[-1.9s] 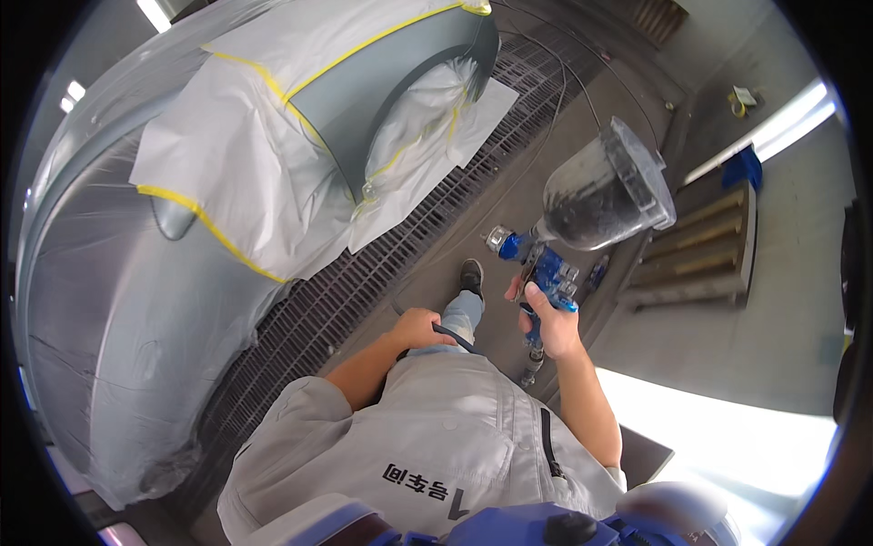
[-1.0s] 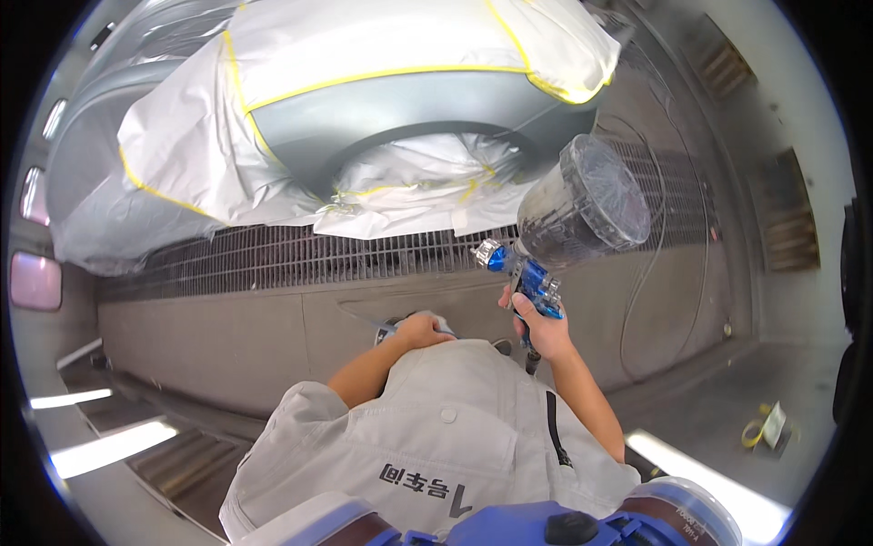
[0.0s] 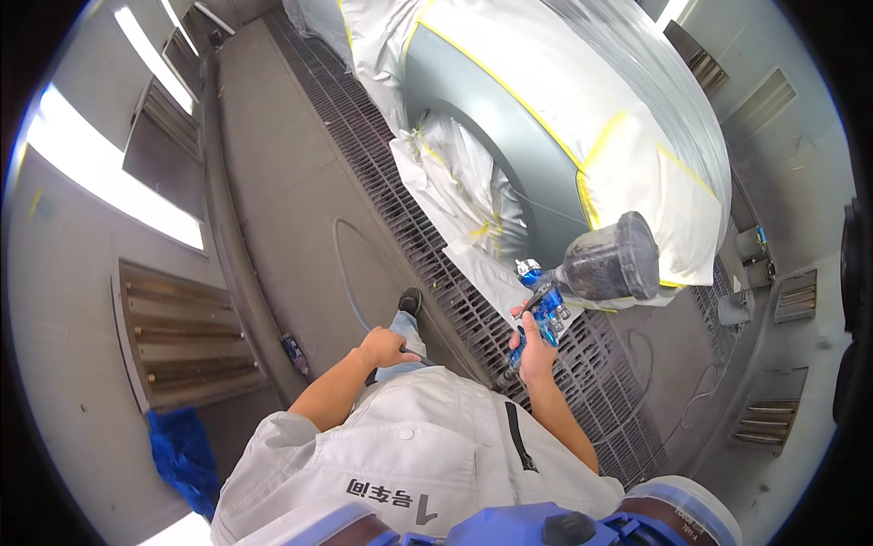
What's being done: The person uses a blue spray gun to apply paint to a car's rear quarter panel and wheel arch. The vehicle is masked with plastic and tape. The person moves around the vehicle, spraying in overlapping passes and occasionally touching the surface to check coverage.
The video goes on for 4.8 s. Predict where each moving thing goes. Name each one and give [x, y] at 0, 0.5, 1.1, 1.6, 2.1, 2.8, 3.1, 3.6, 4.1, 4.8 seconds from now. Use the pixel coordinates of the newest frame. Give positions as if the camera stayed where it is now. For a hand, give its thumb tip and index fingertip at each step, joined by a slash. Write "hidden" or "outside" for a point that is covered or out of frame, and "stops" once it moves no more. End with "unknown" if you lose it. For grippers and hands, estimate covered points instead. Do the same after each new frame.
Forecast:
blue spray gun with paint cup: [557, 284] [575, 328] [511, 284] [446, 241] [440, 166] [393, 160] [404, 161] [427, 175] [483, 219] [439, 128]
blue-grey air hose: [409, 354] [412, 384] [362, 338] [312, 258] [311, 212] [284, 172] [290, 168] [308, 174] [334, 199] [312, 183]
left hand: [418, 361]/[396, 352] [417, 392]/[396, 381] [364, 342]/[346, 333] [308, 255]/[301, 246] [322, 198]/[328, 199] [318, 186]/[320, 193] [329, 183]/[330, 192] [351, 191]/[344, 199] [312, 166]/[305, 172] [293, 152]/[284, 153]
right hand: [528, 314]/[527, 303] [542, 359]/[543, 344] [476, 310]/[477, 295] [406, 251]/[414, 241] [417, 169]/[409, 170] [369, 157]/[369, 160] [380, 158]/[379, 159] [403, 171]/[401, 171] [465, 211]/[463, 208] [409, 128]/[407, 131]

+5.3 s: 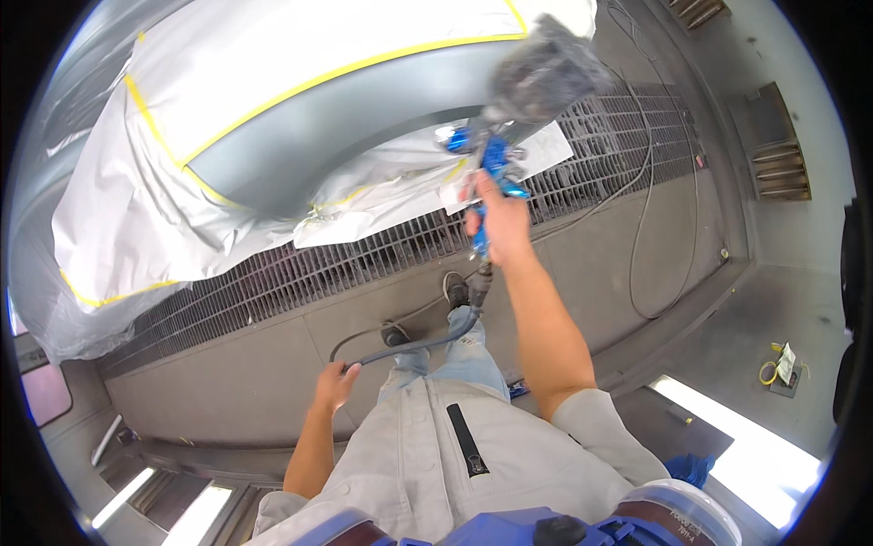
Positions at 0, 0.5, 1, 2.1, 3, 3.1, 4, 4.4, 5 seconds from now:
blue spray gun with paint cup: [494, 136] [545, 123] [608, 97] [572, 179] [242, 246] [268, 231] [390, 248] [359, 250] [334, 243]
blue-grey air hose: [402, 348] [432, 335] [468, 299] [412, 338] [345, 383] [349, 384] [341, 325] [339, 320] [331, 321]
left hand: [357, 367]/[346, 373] [387, 345]/[371, 348] [424, 321]/[404, 329] [366, 361]/[356, 369] [312, 403]/[308, 406] [314, 405]/[310, 408] [313, 332]/[305, 331] stops
right hand: [482, 176]/[470, 183] [542, 152]/[530, 163] [599, 120]/[590, 127] [545, 203]/[536, 210] [254, 285]/[262, 293] [280, 272]/[286, 281] [371, 271]/[370, 274] [355, 271]/[354, 273] [335, 265]/[340, 264]

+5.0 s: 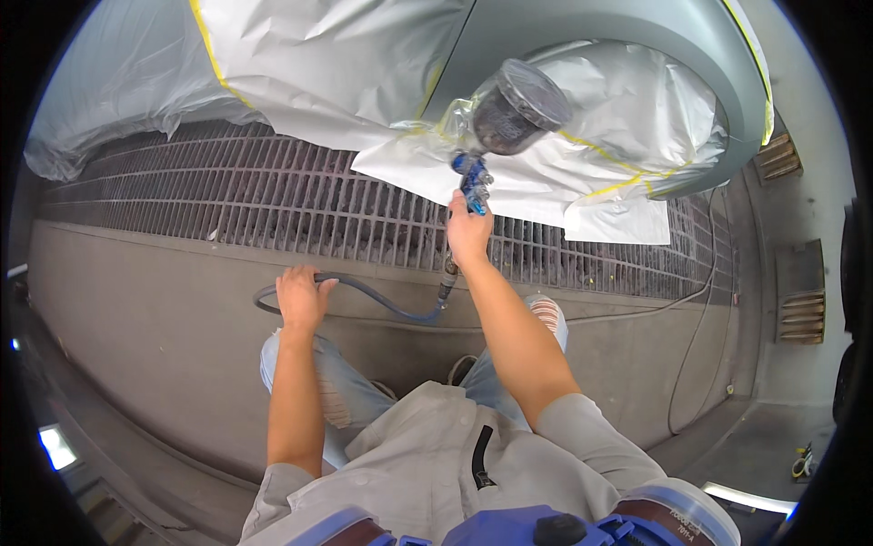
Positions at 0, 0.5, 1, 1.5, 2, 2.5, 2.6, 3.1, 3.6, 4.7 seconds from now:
blue spray gun with paint cup: [477, 161] [460, 164] [563, 178] [593, 237] [639, 253] [815, 190] [810, 182] [809, 180] [830, 256] [815, 242]
blue-grey air hose: [371, 293] [364, 296] [407, 292] [424, 333] [517, 379] [751, 489] [807, 441] [807, 337] [816, 364] [808, 338]
left hand: [330, 284]/[316, 276] [326, 286]/[309, 279] [357, 282]/[343, 272] [416, 296]/[409, 274] [519, 312]/[528, 333] [727, 339]/[730, 400] [718, 319]/[699, 368] outside [674, 491]/[673, 484] [749, 429]/[744, 425]
right hand: [457, 195]/[456, 203] [444, 196]/[442, 205] [531, 211]/[520, 217] [573, 264]/[559, 241] [616, 273]/[598, 257] [833, 259]/[813, 235] [826, 246]/[810, 226] [812, 217]/[806, 216] [828, 283]/[824, 287] [814, 259]/[811, 264]

